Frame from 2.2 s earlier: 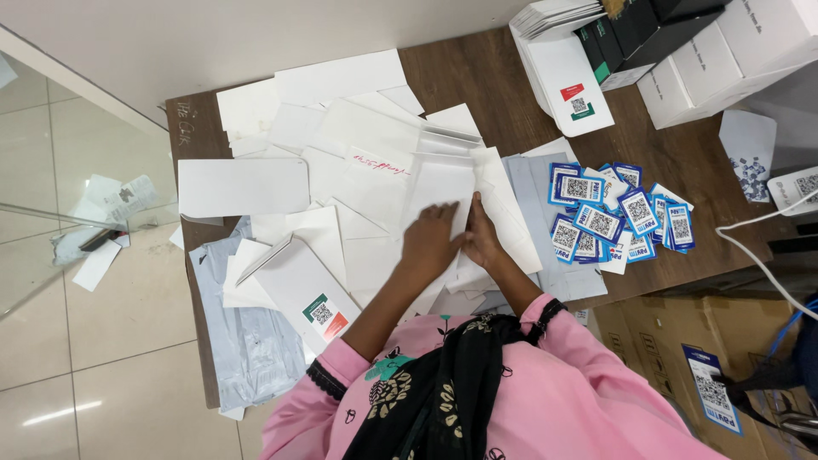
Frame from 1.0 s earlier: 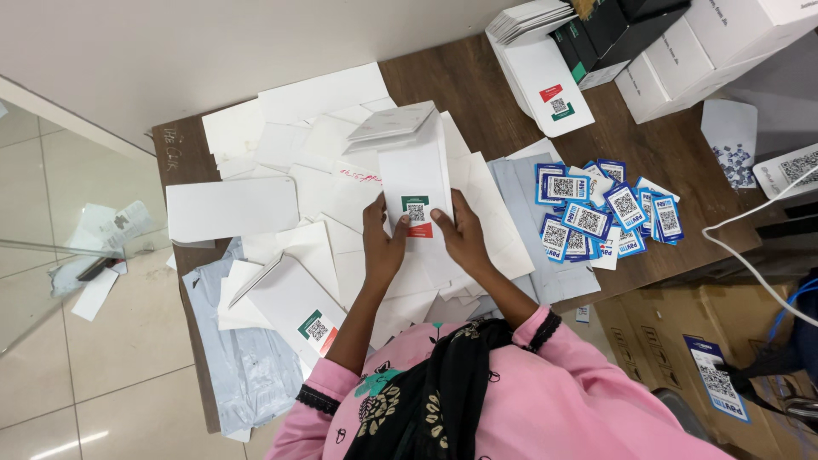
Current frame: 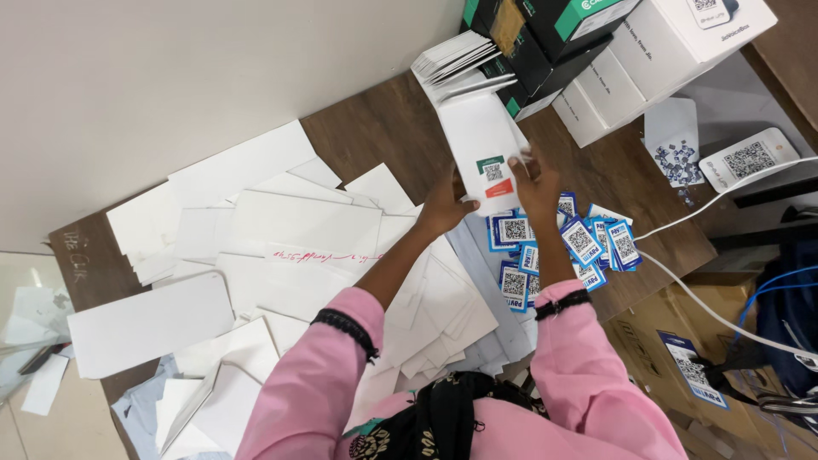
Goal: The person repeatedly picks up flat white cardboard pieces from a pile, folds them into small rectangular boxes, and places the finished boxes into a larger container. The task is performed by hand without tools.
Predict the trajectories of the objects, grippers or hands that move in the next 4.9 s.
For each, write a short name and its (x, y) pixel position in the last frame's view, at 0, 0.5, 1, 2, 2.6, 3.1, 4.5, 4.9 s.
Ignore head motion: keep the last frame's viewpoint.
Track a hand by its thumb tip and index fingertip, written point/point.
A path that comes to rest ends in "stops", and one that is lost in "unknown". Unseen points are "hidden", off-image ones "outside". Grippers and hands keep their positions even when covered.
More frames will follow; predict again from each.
bundle of white envelopes with QR stickers: (483, 147) (491, 127) (476, 113) (477, 165) stops
bundle of white envelopes with QR stickers: (224, 411) (224, 411) (224, 411) (224, 411) (277, 406) (331, 368) (363, 358) (334, 340)
left hand: (479, 204)/(461, 155) (496, 209)/(471, 150) (483, 190)/(456, 133) (353, 354)/(325, 322) (263, 395)/(221, 400) (314, 348)/(291, 328) (353, 346)/(340, 319) (313, 348)/(307, 327)
right hand: (507, 164)/(527, 141) (504, 216)/(498, 152) (496, 199)/(488, 136) (423, 288)/(427, 265) (365, 339)/(364, 319) (350, 327)/(356, 281) (361, 302)/(353, 280) (413, 248)/(413, 229)

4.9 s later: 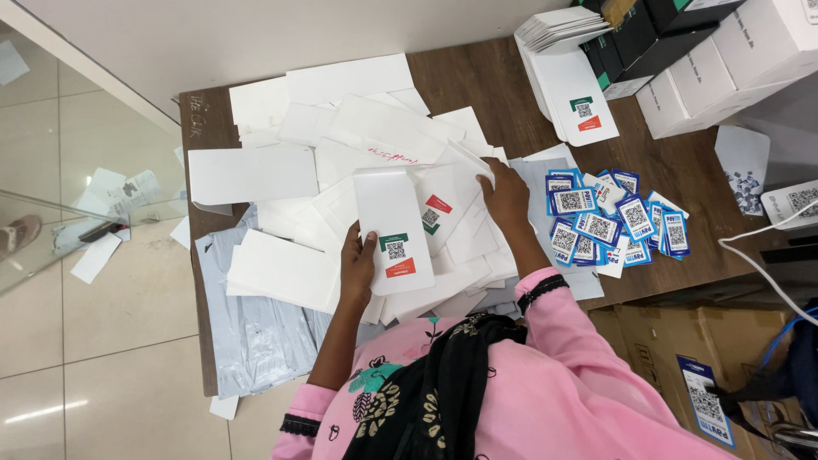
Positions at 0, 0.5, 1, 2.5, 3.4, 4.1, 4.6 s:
bundle of white envelopes with QR stickers: (392, 230) (392, 216) (431, 236) (560, 103) (560, 91) hidden hidden
white envelope with red-topped QR sticker: (450, 198) (478, 225) (439, 227) (572, 92) (571, 78) (566, 84) (566, 84)
left hand: (372, 233)/(368, 218) (372, 220)/(369, 203) (422, 226)/(406, 198) (558, 160)/(545, 115) (558, 154)/(536, 99) (488, 212)/(494, 189) (406, 257)/(387, 215)
right hand: (479, 177)/(484, 159) (520, 159)/(517, 151) (461, 174)/(486, 151) (558, 176)/(592, 126) (552, 153)/(585, 115) (489, 186)/(500, 160) (436, 218)/(454, 184)

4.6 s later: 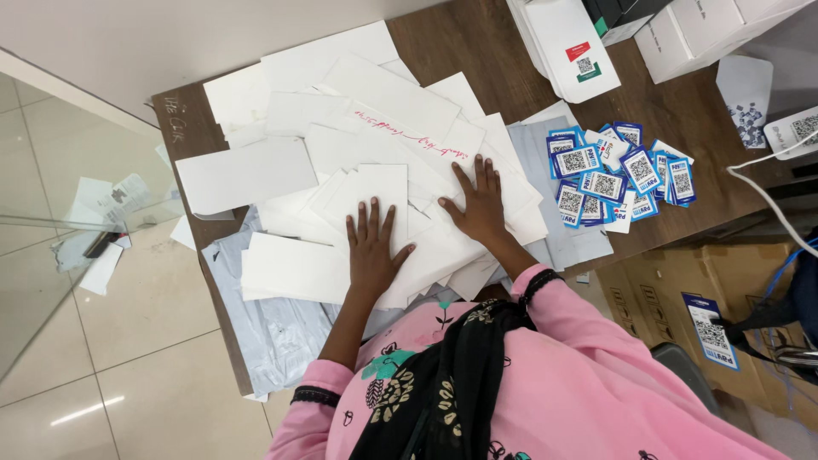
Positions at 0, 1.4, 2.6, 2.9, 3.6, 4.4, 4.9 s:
white envelope with red handwriting: (409, 143) (409, 143) (423, 161) (429, 174) hidden hidden hidden
bundle of plain white envelopes: hidden hidden (381, 201) (378, 203) (383, 211) (394, 214) (393, 213)
left hand: (415, 244)/(391, 205) (372, 205)/(378, 188) (379, 218)/(358, 194) (376, 219)/(356, 192) (380, 219)/(360, 195) (379, 208)/(371, 192) (387, 220)/(371, 196)
right hand: (440, 200)/(454, 164) (420, 129)/(435, 92) (416, 224)/(459, 184) (436, 208)/(458, 195) (419, 219)/(448, 197) (431, 221)/(431, 185) (421, 184)/(457, 160)

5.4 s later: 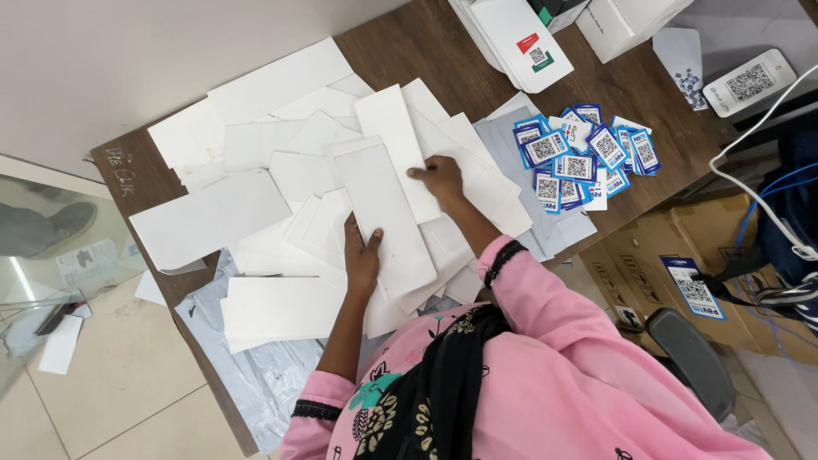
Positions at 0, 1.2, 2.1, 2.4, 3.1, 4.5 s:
bundle of plain white envelopes: (385, 220) (391, 227) (431, 201) (438, 153) (423, 143) (445, 46)
left hand: (380, 231)/(361, 209) (381, 225)/(367, 216) (409, 200)/(394, 190) (420, 187)/(398, 169) (419, 201)/(406, 193) (442, 127)/(439, 110)
right hand: (406, 174)/(421, 174) (421, 184)/(440, 167) (422, 187)/(443, 176) (440, 181)/(456, 152) (424, 199)/(434, 177) (448, 117)/(479, 87)

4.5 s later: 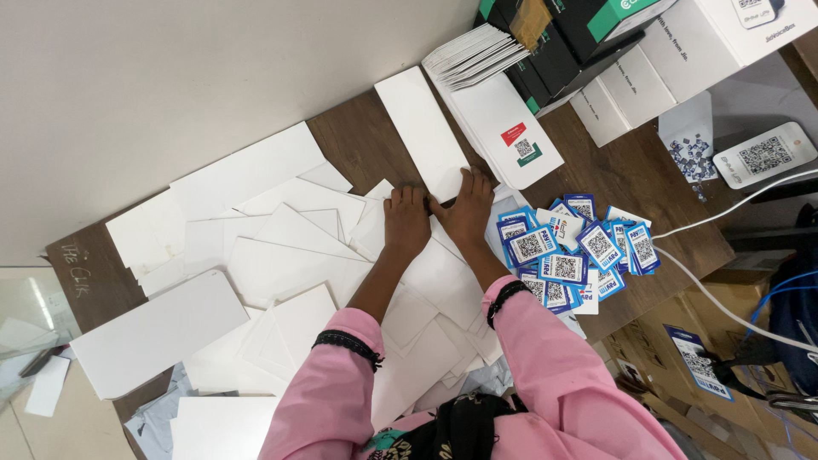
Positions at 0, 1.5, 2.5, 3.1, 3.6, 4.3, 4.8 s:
bundle of plain white envelopes: (424, 133) (437, 145) stops
bundle of plain white envelopes: hidden hidden (345, 318) (300, 249) (316, 233) (331, 222) (270, 230)
left hand: (424, 210)/(422, 193) (415, 318)/(401, 281) (328, 341)/(309, 308) (325, 284)/(289, 280) (326, 262)/(322, 257) (341, 248)/(335, 242) (303, 248)/(300, 249)
right hand: (431, 200)/(464, 170) (434, 289)/(458, 259) (346, 329)/(374, 296) (332, 291)/(343, 235) (332, 282)/(359, 228) (334, 255)/(365, 195) (307, 260)/(302, 200)

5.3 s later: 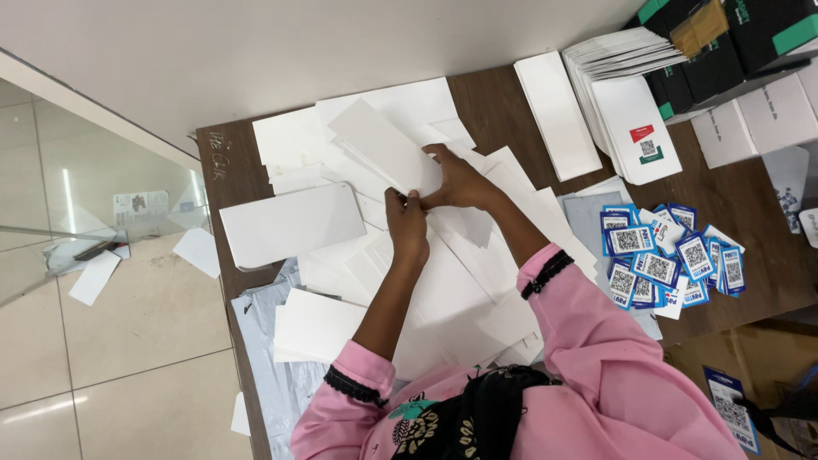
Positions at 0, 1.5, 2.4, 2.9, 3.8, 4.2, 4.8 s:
bundle of plain white envelopes: (390, 156) (418, 239) (519, 241) (473, 205) (563, 102) (554, 109) (574, 125)
left hand: (413, 190)/(412, 194) (424, 277)/(408, 262) (482, 254)/(482, 227) (450, 255)/(440, 236) (543, 177)/(531, 144) (542, 190)/(534, 151) (491, 260)/(491, 241)
right hand: (419, 211)/(428, 150) (424, 283)/(459, 234) (471, 263)/(531, 212) (462, 261)/(483, 226) (554, 188)/(567, 161) (546, 188)/(557, 162) (530, 277)/(540, 250)

